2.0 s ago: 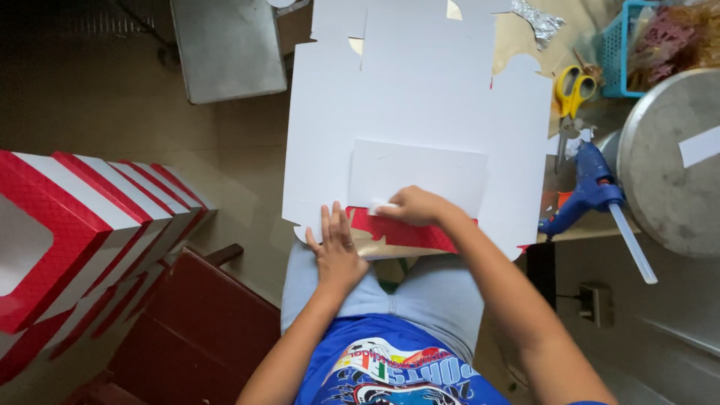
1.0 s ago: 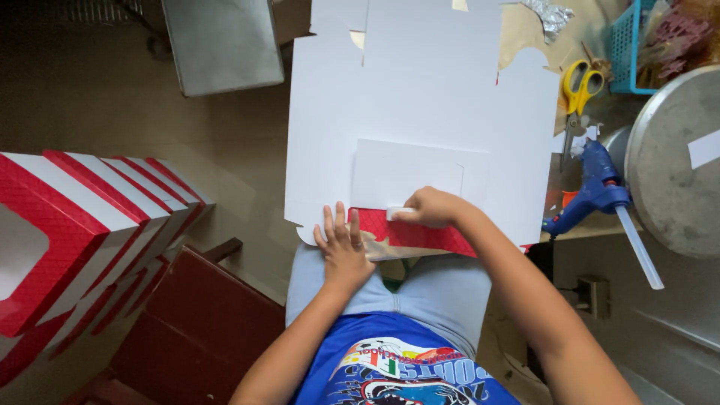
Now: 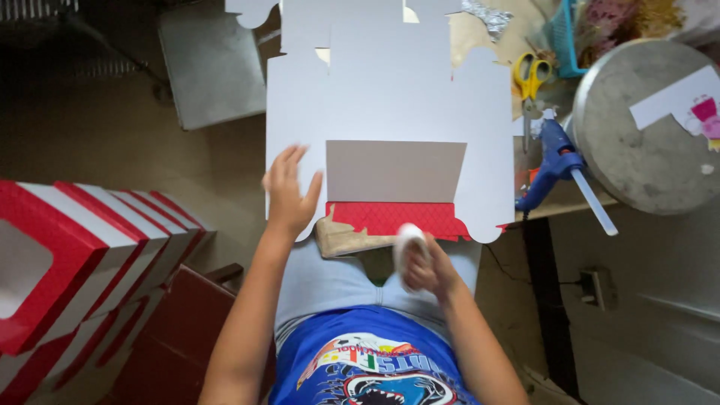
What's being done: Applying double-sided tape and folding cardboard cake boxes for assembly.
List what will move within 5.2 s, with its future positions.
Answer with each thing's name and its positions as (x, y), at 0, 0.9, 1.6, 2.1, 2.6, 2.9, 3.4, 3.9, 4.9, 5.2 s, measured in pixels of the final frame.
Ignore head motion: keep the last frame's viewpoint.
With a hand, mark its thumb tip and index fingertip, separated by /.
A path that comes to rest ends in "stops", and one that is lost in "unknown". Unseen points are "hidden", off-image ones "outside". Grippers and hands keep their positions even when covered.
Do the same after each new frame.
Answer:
white die-cut cardboard cake box blank: (389, 118) (389, 129) (397, 91) (384, 101) (377, 101) (379, 101) (381, 99) (381, 89) (383, 94) (385, 99)
roll of white double-sided tape: (411, 256) (467, 280) (464, 286) (449, 228) (435, 181) (437, 138) (430, 180) (422, 160) (384, 187) (353, 193)
left hand: (321, 176)/(296, 146) (378, 281)/(386, 257) (383, 130)/(393, 124) (388, 170)/(392, 144) (407, 182)/(393, 143) (407, 183)/(394, 143) (407, 183)/(394, 142) (355, 156)/(314, 117) (343, 153)/(309, 93) (348, 159)/(298, 101)
right hand: (426, 232)/(418, 255) (492, 263)/(480, 285) (492, 266)/(479, 286) (465, 213)/(452, 230) (442, 155)/(432, 177) (440, 118)/(431, 144) (437, 155)/(428, 179) (426, 134)/(419, 160) (376, 185)/(390, 196) (343, 194)/(362, 203)

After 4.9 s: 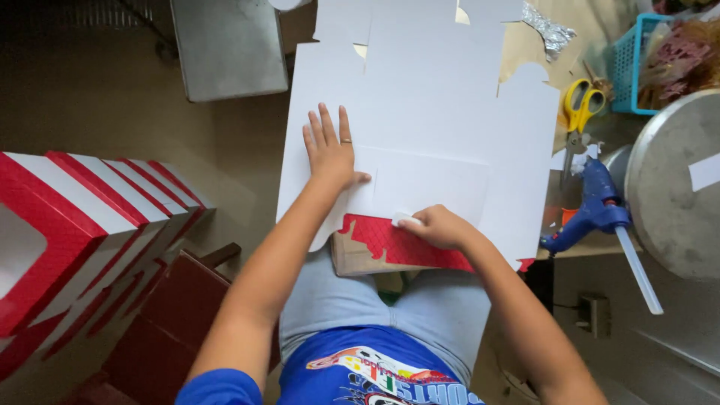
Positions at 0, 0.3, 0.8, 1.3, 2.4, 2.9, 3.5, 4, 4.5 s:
white die-cut cardboard cake box blank: (422, 121) (424, 128) (426, 128) (428, 127) (430, 137) (433, 146) (405, 164) stops
roll of white double-sided tape: (408, 222) (375, 225) (365, 221) (454, 227) (501, 318) (531, 302) (503, 312) (498, 305) (506, 299)
left hand: (368, 178)/(340, 110) (373, 185)/(327, 118) (374, 185)/(328, 120) (374, 188)/(330, 122) (374, 237)/(378, 219) (368, 291)/(393, 273) (280, 284)/(311, 263) (397, 294)/(404, 259) (408, 281)/(414, 243)
right hand: (400, 220)/(413, 230) (365, 227)/(382, 235) (358, 221)/(378, 230) (438, 227)/(453, 239) (493, 306)/(483, 313) (524, 290)/(519, 299) (498, 299)/(494, 308) (482, 292)/(481, 298) (488, 294)/(495, 285)

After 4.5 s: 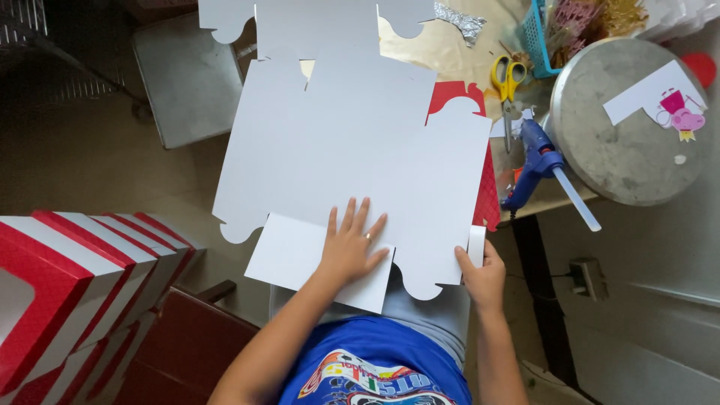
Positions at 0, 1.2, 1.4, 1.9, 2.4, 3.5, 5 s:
roll of white double-sided tape: (475, 250) (426, 170) (475, 131) (481, 137) (495, 120) (446, 257) (423, 254)
left hand: (383, 252)/(382, 216) (391, 246)/(393, 207) (390, 246)/(391, 206) (390, 242)/(390, 203) (388, 243)/(387, 204) (444, 321)/(445, 205) (423, 314)/(414, 208)
right hand: (458, 248)/(463, 240) (442, 158)/(425, 160) (469, 125)/(465, 126) (476, 127)/(476, 128) (484, 119)/(495, 115) (484, 252)/(450, 226) (452, 284)/(432, 275)

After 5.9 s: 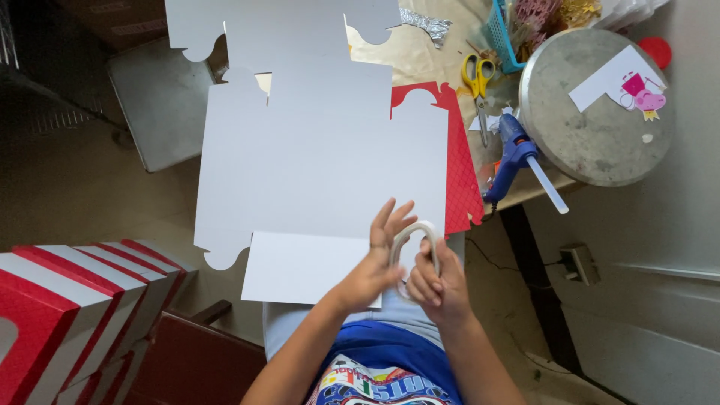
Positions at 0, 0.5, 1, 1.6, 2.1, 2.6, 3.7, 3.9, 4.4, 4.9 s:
white die-cut cardboard cake box blank: (321, 144) (323, 140) (319, 133) (305, 123) (346, 149) (322, 141) (317, 138) (318, 138) (319, 134) (318, 130)
roll of white double-sided tape: (414, 259) (501, 255) (464, 241) (467, 224) (477, 235) (423, 218) (392, 240) (392, 234) (393, 224) (401, 198)
left hand: (417, 279)/(401, 202) (472, 217)/(456, 175) (444, 197)/(425, 164) (424, 187)/(430, 151) (462, 212)/(461, 180) (374, 184)/(379, 160) (376, 240)/(373, 209) (367, 260)/(362, 222) stops
right hand: (448, 238)/(425, 248) (522, 246)/(502, 237) (454, 239)/(463, 233) (443, 220)/(462, 210) (443, 229)/(459, 215) (397, 220)/(419, 202) (403, 225)/(387, 221) (395, 228)/(383, 226) (394, 219)/(385, 222) (401, 190)/(392, 195)

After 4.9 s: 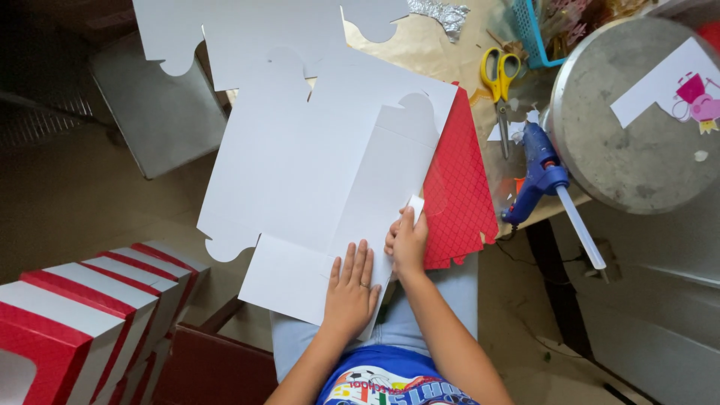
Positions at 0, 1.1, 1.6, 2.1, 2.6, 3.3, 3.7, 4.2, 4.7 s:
roll of white double-sided tape: (412, 216) (434, 158) (438, 152) (427, 166) (402, 255) (409, 239) (416, 220) (424, 198) (432, 173)
left hand: (378, 287)/(368, 249) (379, 286)/(368, 248) (380, 288)/(368, 250) (380, 288)/(368, 250) (380, 295)/(369, 250) (385, 307)/(368, 249) stops
right hand: (412, 208)/(402, 211) (435, 146)/(426, 154) (439, 139)/(430, 147) (428, 159)/(421, 166) (402, 249)/(393, 256) (409, 232)/(400, 240) (417, 213)/(407, 222) (425, 189)/(415, 199) (433, 162)/(423, 173)

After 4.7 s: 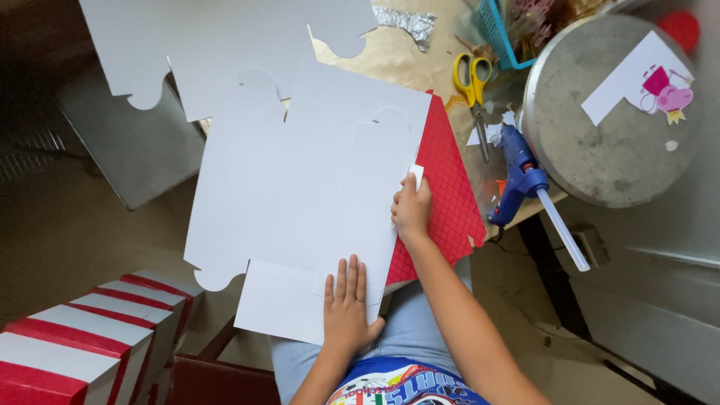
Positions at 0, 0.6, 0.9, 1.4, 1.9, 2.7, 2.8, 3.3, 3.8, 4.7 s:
roll of white double-sided tape: (413, 183) (423, 157) (405, 231) (392, 260) (397, 234) (411, 164) (412, 155) (405, 193) (389, 260) (405, 146)
left hand: (378, 319)/(357, 262) (378, 322)/(356, 264) (379, 322)/(357, 263) (381, 313)/(357, 261) (380, 312)/(359, 257) (381, 313)/(358, 256) (380, 313)/(358, 256) (381, 314)/(358, 256) (379, 305)/(356, 255) (383, 302)/(359, 247)
right hand: (413, 172)/(404, 183) (423, 145)/(416, 155) (408, 223)/(401, 230) (393, 255)/(385, 262) (394, 228)/(387, 237) (410, 151)/(402, 163) (411, 144)/(403, 155) (407, 180)/(399, 191) (387, 255)/(381, 265) (405, 136)/(397, 148)

